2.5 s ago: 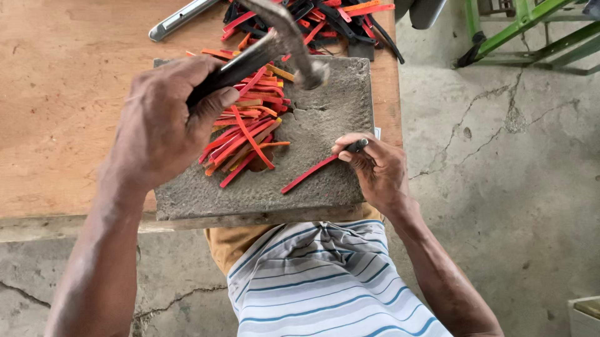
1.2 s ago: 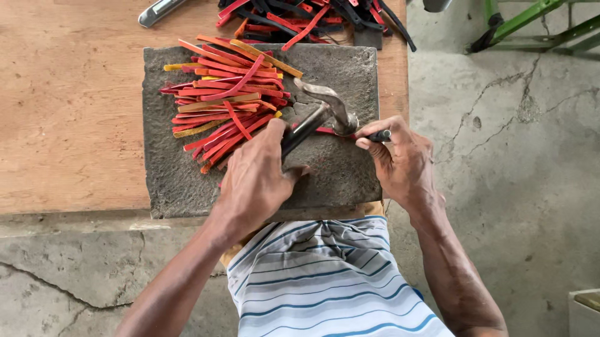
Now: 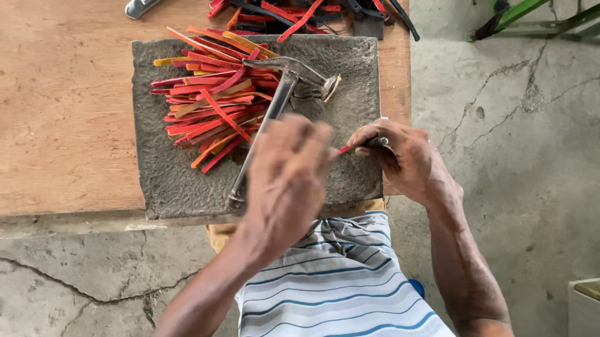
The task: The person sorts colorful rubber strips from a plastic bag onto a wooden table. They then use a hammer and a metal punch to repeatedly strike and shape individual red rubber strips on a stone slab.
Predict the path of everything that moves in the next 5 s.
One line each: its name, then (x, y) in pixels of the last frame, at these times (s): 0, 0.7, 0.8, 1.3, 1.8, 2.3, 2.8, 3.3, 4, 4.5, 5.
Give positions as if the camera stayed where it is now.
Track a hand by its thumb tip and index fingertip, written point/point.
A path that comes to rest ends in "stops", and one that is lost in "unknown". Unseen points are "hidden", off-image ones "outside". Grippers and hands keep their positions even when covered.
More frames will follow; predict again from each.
metal hammer: (273, 114) (273, 114) (273, 114) (273, 114) (273, 114) (273, 114) (264, 114) (268, 114) (226, 83) (101, 17) (186, 6)
black metal punch: (373, 142) (414, 124) (397, 130) (351, 143) (344, 140) (340, 138) (341, 139) (332, 148) (338, 144) (335, 138) (334, 138)
red rubber strip: (341, 151) (335, 151) (336, 152) (316, 157) (314, 154) (316, 154) (316, 154) (343, 145) (370, 138) (375, 130) (374, 132)
left hand: (326, 155)/(325, 141) (324, 165)/(320, 148) (325, 164)/(327, 155) (302, 168)/(299, 150) (286, 159)/(287, 144) (295, 162)/(305, 149) (262, 149)/(259, 136) (262, 143)/(245, 139) (212, 123)/(202, 68) (164, 96)/(160, 35) (167, 76)/(166, 1)
right hand: (362, 148)/(359, 141) (392, 133)/(396, 120) (380, 140)/(382, 129) (333, 154)/(337, 145) (325, 149)/(329, 138) (323, 147)/(327, 138) (323, 147)/(327, 138) (316, 154)/(320, 145) (325, 150)/(322, 144) stops

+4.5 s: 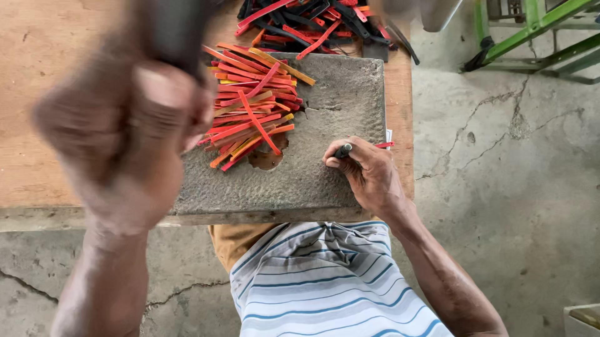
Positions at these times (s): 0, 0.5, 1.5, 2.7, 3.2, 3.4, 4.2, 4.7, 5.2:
metal hammer: (176, 33) (242, 30) (249, 121) (254, 120) (252, 112) (276, 107) (287, 107) (254, 125) (254, 125)
red rubber strip: (378, 146) (378, 148) (377, 149) (359, 158) (377, 149) (379, 150) (379, 147) (360, 161) (333, 168)
left hand: (217, 98)/(226, 49) (223, 81)/(232, 24) (308, 175)/(315, 163) (261, 147)/(241, 128) (251, 134)/(238, 126) (251, 134)/(250, 104) (256, 144)/(276, 100) (291, 154)/(288, 142) (324, 173)/(323, 163)
right hand: (334, 161)/(330, 156) (332, 162)/(330, 158) (328, 160)/(331, 157) (333, 159)/(336, 155) (329, 166)/(326, 159) (330, 167)/(326, 160) (331, 164)/(329, 160) (332, 162)/(333, 155) (333, 161)/(344, 156)

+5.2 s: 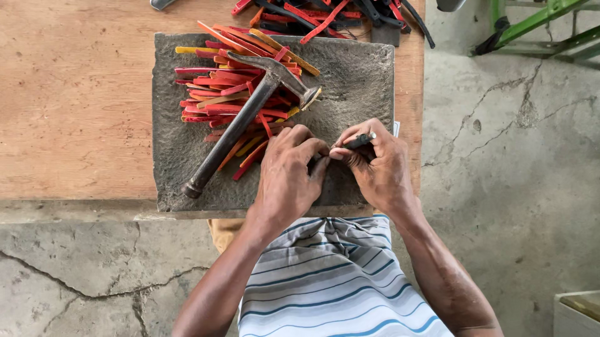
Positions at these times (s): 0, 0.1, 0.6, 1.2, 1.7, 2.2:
metal hammer: (247, 114) (247, 114) (247, 114) (250, 97) (292, 79) (261, 92)
red rubber strip: (337, 156) (339, 156) (338, 156) (372, 149) (400, 143) (402, 141)
left hand: (327, 162)/(326, 151) (323, 162)/(324, 150) (314, 160)/(316, 142) (242, 128)/(225, 107) (247, 108)/(240, 48) (252, 116)/(253, 79)
right hand: (337, 149)/(349, 143) (340, 144)/(352, 139) (339, 147)/(344, 141) (334, 151)/(331, 146) stops

